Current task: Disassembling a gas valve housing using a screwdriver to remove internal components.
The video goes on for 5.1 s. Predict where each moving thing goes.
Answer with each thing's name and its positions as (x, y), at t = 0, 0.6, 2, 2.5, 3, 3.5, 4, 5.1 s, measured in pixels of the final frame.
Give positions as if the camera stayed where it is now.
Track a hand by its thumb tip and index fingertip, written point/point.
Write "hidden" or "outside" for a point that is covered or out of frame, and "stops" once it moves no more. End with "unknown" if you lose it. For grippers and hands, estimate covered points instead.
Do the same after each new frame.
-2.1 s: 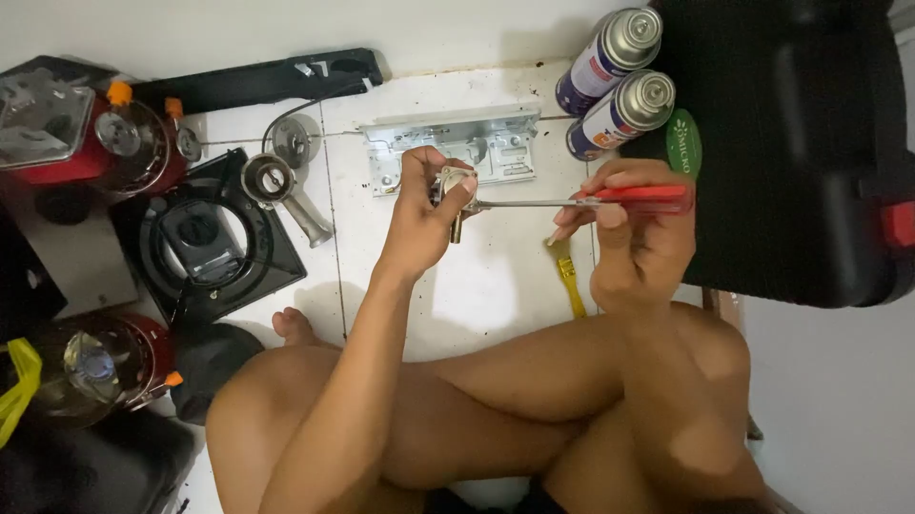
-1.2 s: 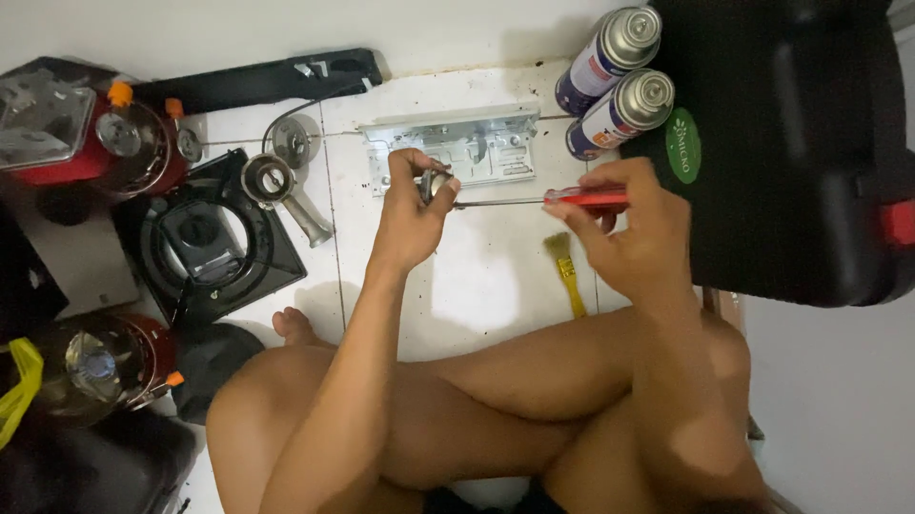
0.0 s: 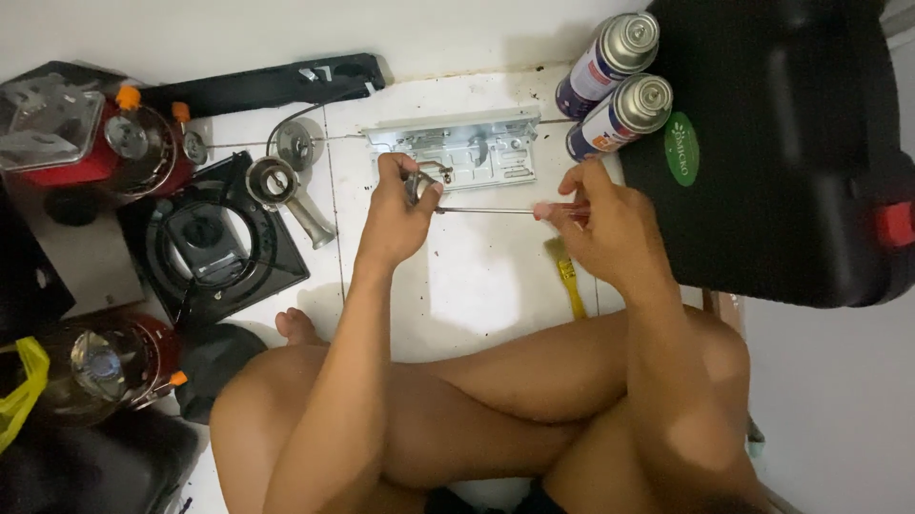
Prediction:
red-handled screwdriver: (532, 211) (514, 216) (512, 219) (518, 221) (516, 221) (520, 224) (481, 242) (453, 229)
metal gas valve housing with brass stem: (422, 187) (405, 183) (406, 186) (418, 188) (411, 183) (382, 165) (397, 170) (412, 161)
left hand: (440, 187)/(420, 170) (420, 184)/(400, 167) (421, 187)/(402, 170) (432, 189)/(414, 171) (425, 180)/(404, 163) (387, 148)/(383, 139) (399, 149)/(390, 148) (429, 158)/(412, 138)
right hand: (555, 202)/(561, 185) (537, 238)/(545, 201) (520, 236)/(541, 199) (537, 223)/(541, 224) (532, 224)/(538, 224) (539, 233)/(529, 225) (503, 253)/(505, 245) (452, 248)/(453, 242)

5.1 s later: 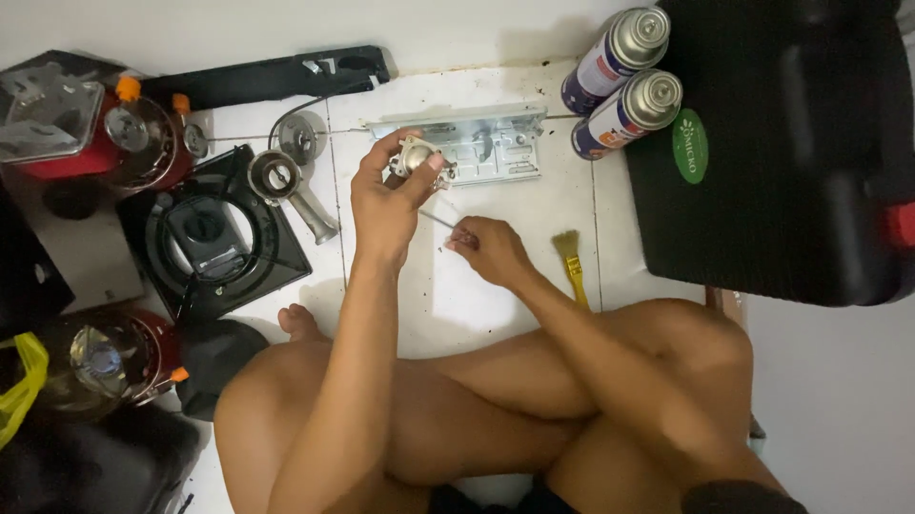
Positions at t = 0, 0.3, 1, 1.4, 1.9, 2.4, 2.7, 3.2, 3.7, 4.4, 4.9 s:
red-handled screwdriver: (457, 228) (449, 244) (533, 174) (569, 156) (576, 160) (548, 163) (521, 182) (535, 177) (517, 181) (515, 175) (511, 174)
metal gas valve housing with brass stem: (419, 161) (424, 164) (446, 162) (472, 178) (480, 197) (474, 194) (474, 195) (474, 196) (468, 194) (472, 196) (473, 200)
left hand: (436, 158)/(419, 138) (448, 167)/(414, 139) (445, 167)/(419, 129) (479, 183)/(444, 129) (482, 189)/(483, 150) (475, 180)/(474, 156) (475, 177)/(472, 158) stops
right hand: (457, 247)/(457, 242) (446, 251)/(445, 245) (512, 177)/(505, 180) (539, 172)/(532, 177) (524, 191)/(522, 192) (513, 186)/(508, 192) (508, 185)/(506, 190) (504, 193)/(505, 194) (497, 192)/(494, 194) (506, 189)/(501, 192) (501, 200)/(503, 203)

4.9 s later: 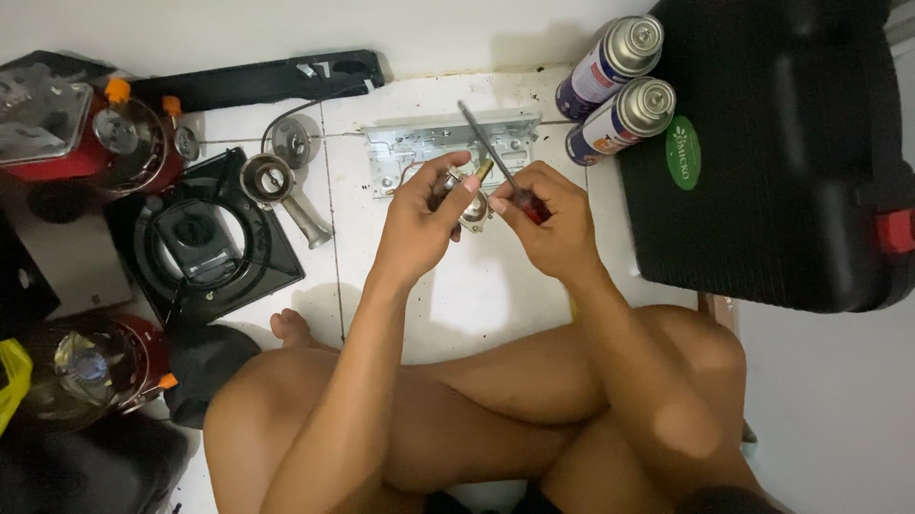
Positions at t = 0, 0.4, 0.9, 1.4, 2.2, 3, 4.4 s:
red-handled screwdriver: (508, 174) (526, 162) (521, 173) (524, 180) (601, 139) (579, 198) (584, 198)
metal gas valve housing with brass stem: (469, 200) (465, 201) (469, 200) (465, 198) (437, 181) (446, 185) (447, 185)
left hand: (471, 181)/(465, 163) (469, 183)/(469, 159) (471, 183)/(472, 157) (469, 180)/(470, 154) (447, 200)/(445, 144) (463, 193)/(451, 146) (464, 192)/(452, 148)
right hand: (497, 200)/(499, 204) (498, 205)/(505, 204) (495, 201)/(497, 201) (496, 201)/(494, 195) (635, 164)/(686, 134) (617, 208)/(638, 180) (621, 209)/(644, 183)

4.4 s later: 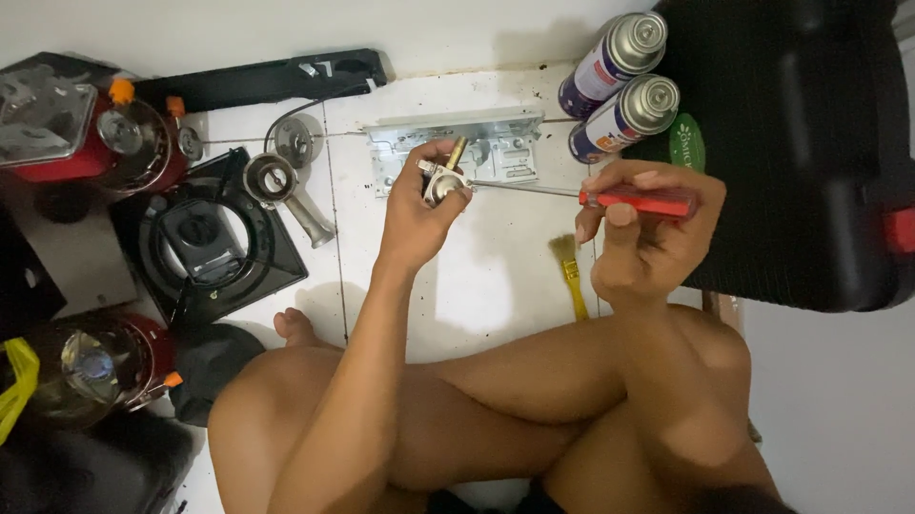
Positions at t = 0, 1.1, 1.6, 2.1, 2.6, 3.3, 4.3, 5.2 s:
red-handled screwdriver: (580, 194) (534, 200) (533, 211) (530, 209) (538, 213) (532, 219) (533, 156) (557, 145)
metal gas valve housing with brass stem: (446, 183) (421, 172) (412, 170) (412, 170) (414, 168) (415, 168) (439, 169) (490, 208)
left hand: (463, 190)/(451, 146) (434, 185)/(420, 136) (426, 179)/(413, 126) (428, 181)/(415, 128) (432, 183)/(416, 127) (430, 180)/(422, 125) (456, 179)/(416, 124) (484, 213)/(490, 203)
right hand: (617, 205)/(641, 179) (556, 214)/(562, 198) (559, 236)/(573, 205) (546, 221)/(552, 213) (552, 226)/(554, 214) (562, 226)/(549, 253) (554, 187)/(531, 208) (567, 183)/(536, 196)

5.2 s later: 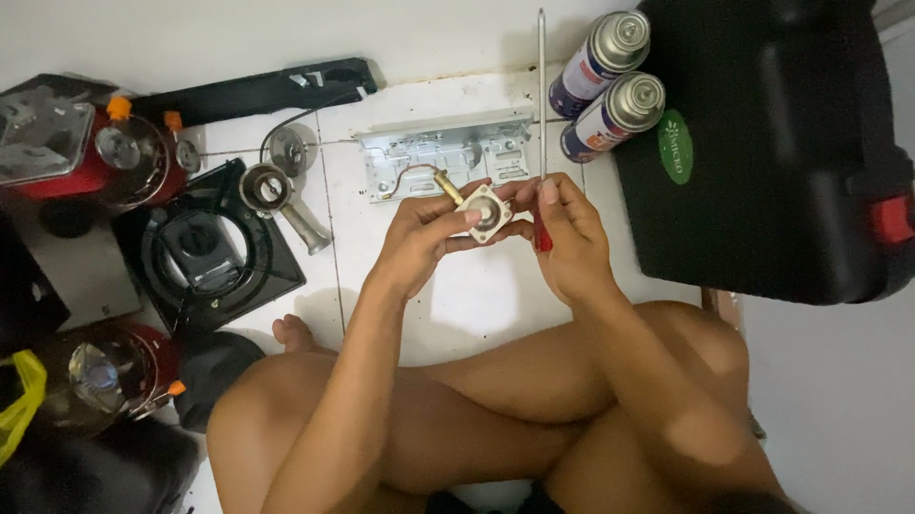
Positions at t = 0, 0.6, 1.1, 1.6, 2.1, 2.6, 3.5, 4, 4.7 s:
red-handled screwdriver: (543, 147) (514, 157) (482, 220) (465, 251) (468, 251) (474, 252) (474, 253) (478, 257) (475, 264)
metal gas valve housing with brass stem: (480, 211) (464, 231) (357, 175) (344, 171) (348, 172) (352, 172) (349, 168) (360, 168) (362, 172)
left hand: (474, 216)/(481, 206) (486, 254)/(492, 215) (356, 145)/(357, 145) (337, 139)/(337, 142) (366, 143)/(354, 144) (371, 147)/(358, 147) (370, 144)/(353, 139) (385, 144)/(371, 143) (385, 154)/(371, 149)
right hand: (554, 185)/(525, 198) (524, 195)/(497, 210) (492, 240)/(490, 252) (483, 272)/(483, 286) (480, 276)/(488, 265) (480, 276)/(493, 262) (496, 263)/(487, 288) (482, 277)/(485, 255) (488, 282)/(472, 290)

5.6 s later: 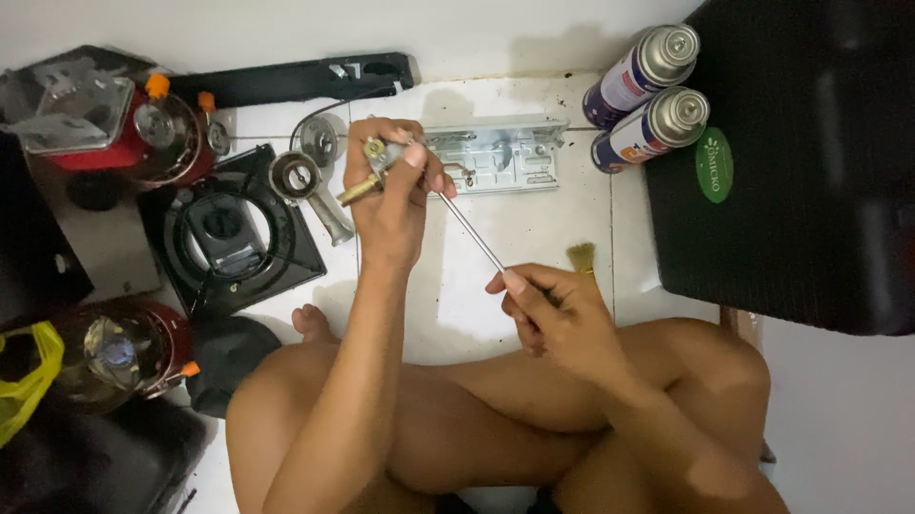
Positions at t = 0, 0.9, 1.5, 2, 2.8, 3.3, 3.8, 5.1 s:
red-handled screwdriver: (497, 266) (547, 248) (538, 254) (534, 251) (516, 265) (510, 259) (502, 260) (498, 256)
metal gas valve housing with brass stem: (389, 158) (407, 162) (413, 163) (415, 163) (416, 174) (415, 169) (409, 171) (402, 169)
left hand: (412, 145)/(396, 138) (395, 164)/(402, 128) (394, 167)/(401, 130) (399, 167)/(405, 131) (417, 152)/(413, 151) (421, 148)/(414, 151) (410, 150)/(407, 153) (407, 152)/(401, 154)
right hand: (518, 278)/(498, 294) (570, 278)/(555, 265) (562, 281)/(545, 275) (555, 274)/(545, 272) (520, 288)/(519, 263) (518, 282)/(513, 258) (511, 284)/(503, 258) (511, 278)/(498, 260)

